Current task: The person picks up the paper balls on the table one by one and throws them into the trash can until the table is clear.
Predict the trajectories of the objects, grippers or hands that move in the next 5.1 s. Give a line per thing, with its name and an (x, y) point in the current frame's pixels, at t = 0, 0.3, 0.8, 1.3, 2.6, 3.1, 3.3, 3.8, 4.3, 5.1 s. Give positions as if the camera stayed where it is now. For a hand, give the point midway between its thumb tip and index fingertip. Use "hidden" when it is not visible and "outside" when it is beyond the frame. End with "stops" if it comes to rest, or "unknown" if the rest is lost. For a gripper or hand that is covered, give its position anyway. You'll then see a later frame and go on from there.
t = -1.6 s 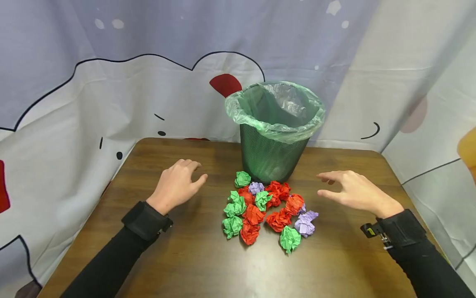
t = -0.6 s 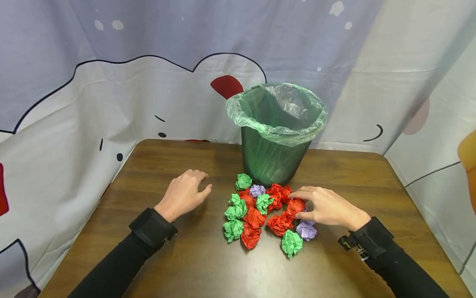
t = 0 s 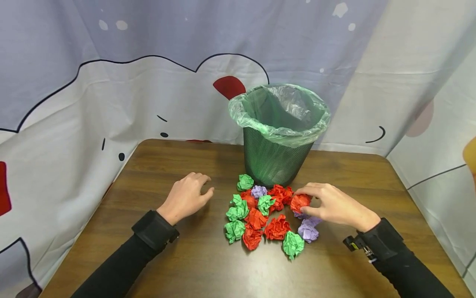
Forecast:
red crumpled paper ball: (300, 203) (306, 193) (318, 162) (324, 124) (282, 172) stops
left hand: (210, 185) (213, 186) (214, 189) (215, 191) (219, 197) (220, 198) (220, 199) (225, 203) (233, 208) (234, 211)
right hand: (294, 201) (299, 192) (313, 163) (320, 124) (314, 119) (325, 143) (326, 154) (322, 179) (317, 193) (315, 195)

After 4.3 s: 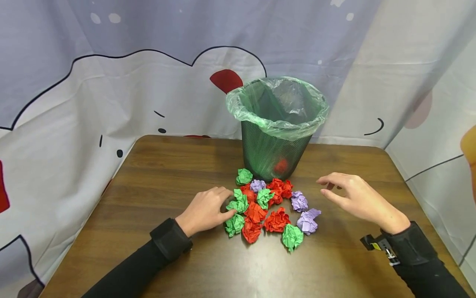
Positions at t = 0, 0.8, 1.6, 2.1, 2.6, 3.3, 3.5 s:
green crumpled paper ball: (238, 202) (238, 202) (231, 193) (230, 169) (230, 132) (252, 92) (257, 86)
left hand: (232, 203) (233, 206) (227, 195) (224, 172) (222, 137) (244, 99) (250, 92)

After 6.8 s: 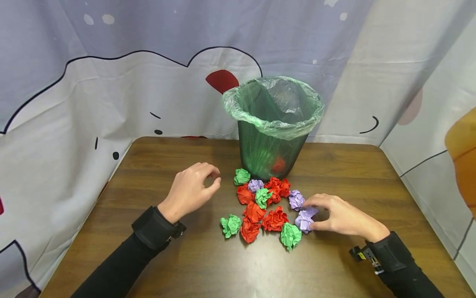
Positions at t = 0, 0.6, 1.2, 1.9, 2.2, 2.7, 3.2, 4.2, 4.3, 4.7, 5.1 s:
purple crumpled paper ball: (305, 219) (307, 221) (310, 217) (322, 199) (326, 186) (330, 158) (339, 124) (323, 88) (319, 87) (306, 91) (294, 96)
left hand: (216, 177) (218, 183) (219, 186) (219, 189) (219, 190) (220, 193) (221, 195) (222, 199) stops
right hand: (301, 215) (299, 220) (303, 215) (314, 199) (319, 186) (324, 159) (333, 127) (316, 91) (312, 90) (299, 93) (289, 94)

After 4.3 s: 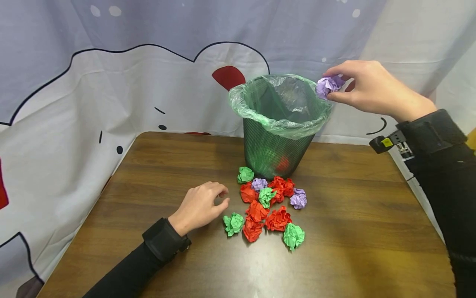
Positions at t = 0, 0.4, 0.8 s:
purple crumpled paper ball: (329, 86) (315, 90) (302, 95)
right hand: (321, 89) (307, 92) (297, 92)

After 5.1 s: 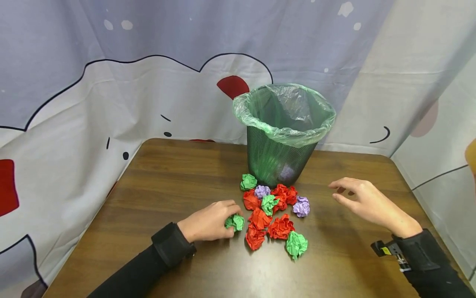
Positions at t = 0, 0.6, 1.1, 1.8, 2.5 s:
green crumpled paper ball: (235, 223) (238, 199) (241, 168) (243, 120) (251, 96)
left hand: (235, 220) (237, 198) (239, 166) (241, 121) (249, 94)
right hand: (326, 191) (322, 197) (319, 201) (317, 204) (315, 206)

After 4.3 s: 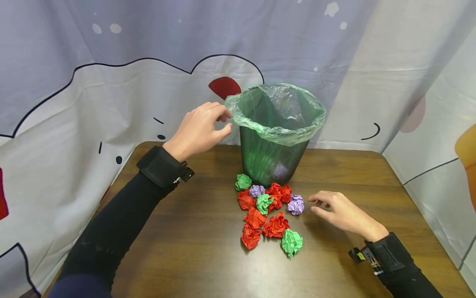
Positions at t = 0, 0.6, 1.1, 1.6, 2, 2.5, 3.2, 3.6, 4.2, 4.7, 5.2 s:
purple crumpled paper ball: (296, 204) (296, 204) (296, 204) (296, 204) (296, 204) (296, 204) (303, 198) (315, 175) (333, 140) (329, 106) (306, 95)
left hand: (226, 123) (221, 145) (219, 163) (221, 177) (223, 185) (224, 190) (225, 194) (227, 197) (228, 200) (229, 205) (230, 207)
right hand: (305, 203) (303, 201) (301, 200) (297, 197) (293, 200) (288, 201) (297, 195) (309, 174) (326, 138) (323, 106) (300, 94)

